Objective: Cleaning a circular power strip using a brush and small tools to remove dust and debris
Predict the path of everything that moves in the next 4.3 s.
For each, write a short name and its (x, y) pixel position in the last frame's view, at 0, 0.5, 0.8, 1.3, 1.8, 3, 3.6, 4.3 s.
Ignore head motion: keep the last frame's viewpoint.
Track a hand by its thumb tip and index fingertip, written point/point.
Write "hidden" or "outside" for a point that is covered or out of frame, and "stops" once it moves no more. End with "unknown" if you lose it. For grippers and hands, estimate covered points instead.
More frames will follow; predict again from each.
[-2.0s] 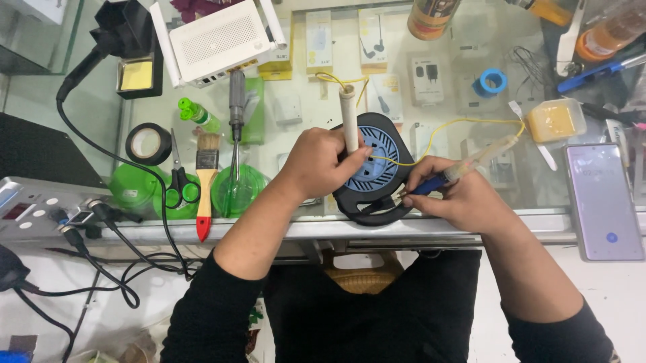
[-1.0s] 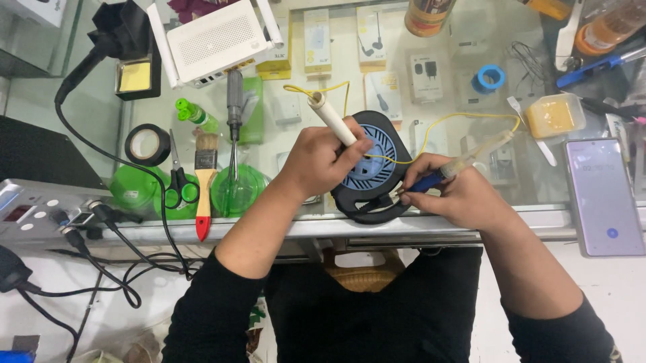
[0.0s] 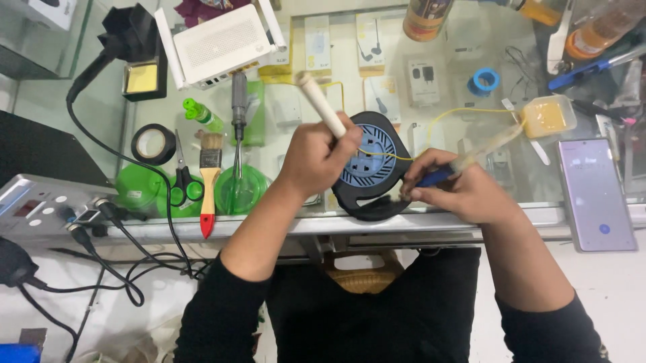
black and blue round power strip reel: (370, 163) (347, 162) (347, 162) (347, 162) (347, 162) (358, 150) (320, 158) (321, 124)
white test probe with yellow wire: (325, 109) (414, 130) (461, 117) (454, 86) (447, 105) (446, 123) stops
blue-tipped test probe with yellow wire: (459, 163) (452, 87) (483, 74) (452, 73) (443, 77) (450, 90) stops
left hand: (364, 140)/(352, 148) (425, 167)/(384, 172) (366, 202)/(343, 214) (328, 199)/(324, 213) (327, 196)/(322, 208) (328, 205)/(332, 194) (289, 158)/(287, 128) (329, 182)/(290, 119)
right hand: (411, 194)/(410, 182) (433, 122)/(423, 104) (467, 102)/(464, 95) (455, 94)/(474, 97) (457, 94)/(466, 78) (388, 209)/(395, 187) (355, 223)/(355, 202) (341, 140)/(353, 150)

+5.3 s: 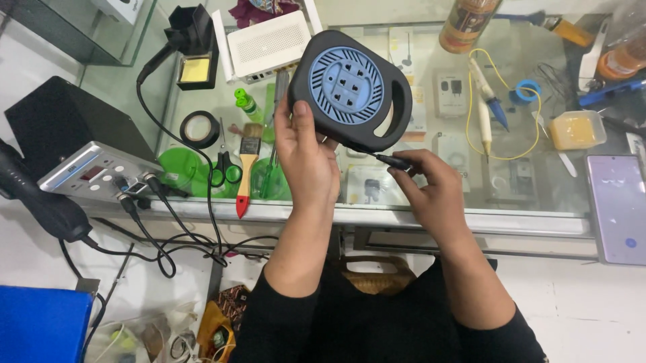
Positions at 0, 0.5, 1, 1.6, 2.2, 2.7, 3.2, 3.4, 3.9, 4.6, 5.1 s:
black and blue round power strip reel: (348, 89) (362, 102) (367, 107) (382, 134) (383, 126) (392, 148) (373, 138) (382, 134) (396, 145) stops
small green bottle: (248, 105) (248, 105) (248, 105) (248, 105) (248, 105) (248, 105) (248, 105) (248, 105) (243, 101) (344, 123) (357, 122)
left hand: (299, 108)/(295, 95) (318, 117)/(309, 111) (337, 131)/(315, 123) (354, 146)/(335, 106) (370, 155)/(348, 102) (345, 137)/(340, 122) (362, 183)/(334, 150) (336, 181)/(333, 160) (257, 107)/(238, 93) (345, 133)/(353, 113) (348, 126)/(356, 115)
right hand: (392, 172)/(399, 156) (403, 163)/(421, 150) (406, 153)/(426, 137) (404, 135)/(385, 131) (389, 140)/(398, 116) (440, 131)/(429, 125) (417, 116)/(411, 101) (401, 96)/(389, 86) (428, 78)/(417, 66) (416, 106)/(405, 95) (416, 106)/(404, 94)

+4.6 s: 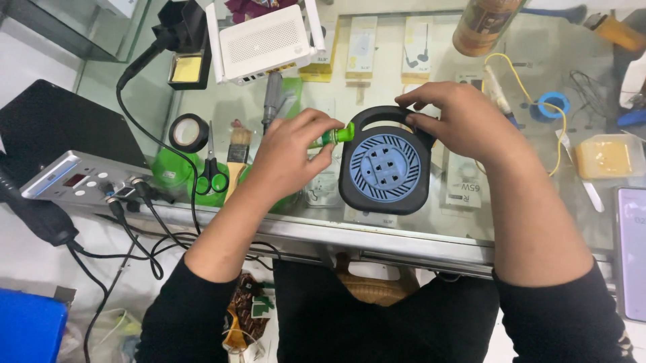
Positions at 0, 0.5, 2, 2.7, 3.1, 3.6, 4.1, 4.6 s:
small green bottle: (329, 137) (344, 136) (374, 167) (388, 154) (262, 109) (225, 81) (285, 64) (317, 89)
left hand: (331, 147)/(339, 126) (334, 139)/(344, 127) (378, 173)/(389, 154) (380, 160)/(389, 142) (256, 114)/(261, 60) (219, 74)/(205, 43) (293, 69)/(287, 39) (338, 99)/(291, 44)
right hand: (413, 119)/(401, 106) (413, 120)/(401, 105) (411, 119)/(400, 103) (413, 118)/(402, 104) (411, 117)/(400, 104) (410, 117)/(402, 104) (432, 97)/(413, 92) (430, 103)/(411, 94)

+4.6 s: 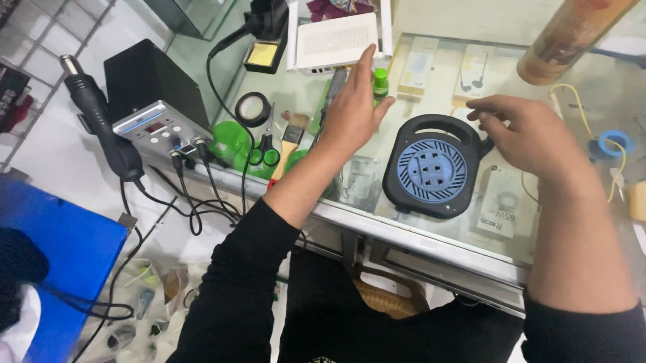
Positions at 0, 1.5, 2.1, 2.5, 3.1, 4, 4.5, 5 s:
black and blue round power strip reel: (432, 168) (432, 168) (432, 168) (432, 168) (456, 168) (459, 173) stops
wooden paintbrush with red tip: (287, 151) (303, 144) (282, 159) (332, 167) (404, 79) (417, 95) (432, 89) (389, 142)
left hand: (397, 100)/(368, 43) (319, 156)/(304, 146) (280, 164)/(288, 149) (359, 166)/(363, 159) (426, 78)/(416, 95) (436, 90)/(427, 110) (454, 93)/(450, 109) (418, 144)/(408, 156)
right hand: (487, 116)/(468, 106) (454, 128)/(448, 114) (457, 128)/(451, 113) (460, 140)/(455, 122) (472, 125)/(466, 111) (474, 128)/(462, 116) stops

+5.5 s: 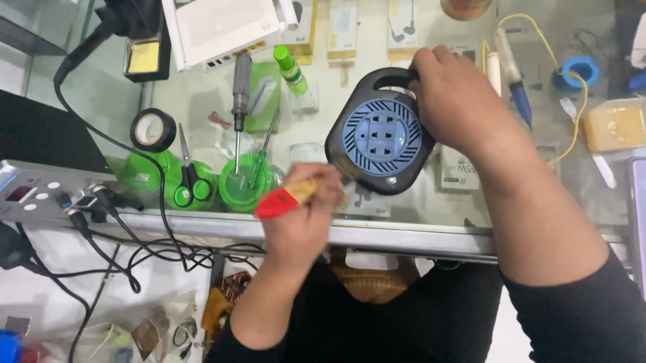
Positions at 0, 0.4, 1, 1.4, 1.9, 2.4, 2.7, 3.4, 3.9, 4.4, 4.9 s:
black and blue round power strip reel: (382, 133) (373, 130) (376, 134) (387, 135) (375, 135) (376, 136) (384, 137) (374, 134) (369, 142) (366, 135) (377, 111)
wooden paintbrush with red tip: (306, 189) (322, 181) (322, 112) (372, 104) (353, 80) (358, 78) (355, 134) (369, 195) (299, 235) (290, 220) (423, 151)
left hand: (349, 192)/(347, 182) (347, 174)/(351, 170) (341, 104)/(338, 112) (395, 110)/(383, 116) (389, 109)/(376, 113) (384, 100)/(372, 109) (374, 140)/(358, 144) (381, 211)/(399, 194) (325, 228)/(332, 215) (316, 213)/(323, 200) (432, 146)/(426, 147)
right hand: (415, 88)/(419, 79) (424, 92)/(400, 60) (423, 93)/(400, 65) (416, 89)/(403, 69) (412, 89)/(401, 71) (412, 89)/(400, 72) (413, 91)/(399, 73) (412, 94)/(397, 74) (411, 94)/(395, 72) (419, 102)/(410, 74) (421, 99)/(407, 81)

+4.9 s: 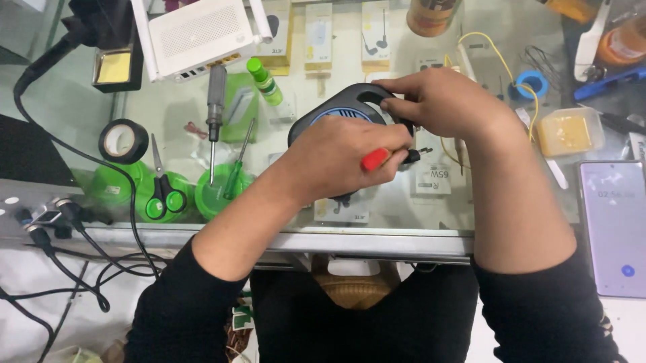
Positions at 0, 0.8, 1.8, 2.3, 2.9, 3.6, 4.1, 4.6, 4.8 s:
black and blue round power strip reel: (345, 119) (355, 160) (352, 155) (353, 160) (359, 151) (347, 151) (361, 154) (344, 151) (348, 150)
wooden paintbrush with red tip: (389, 156) (375, 106) (348, 102) (362, 117) (354, 134) (328, 100) (345, 125) (269, 124) (252, 109)
left hand: (396, 152)/(392, 152) (399, 117)/(381, 123) (372, 110)/(356, 118) (383, 120)/(366, 132) (362, 139)/(339, 154) (352, 111)/(339, 116) (369, 132)/(334, 142) (307, 115)/(306, 98) (280, 97)/(275, 59)
right hand: (388, 108)/(375, 90) (383, 103)/(372, 91) (382, 106)/(370, 91) (380, 105)/(372, 114) (380, 105)/(365, 98) (382, 108)/(373, 92) (380, 107)/(370, 93) (380, 114)/(377, 97) (378, 108)/(377, 88)

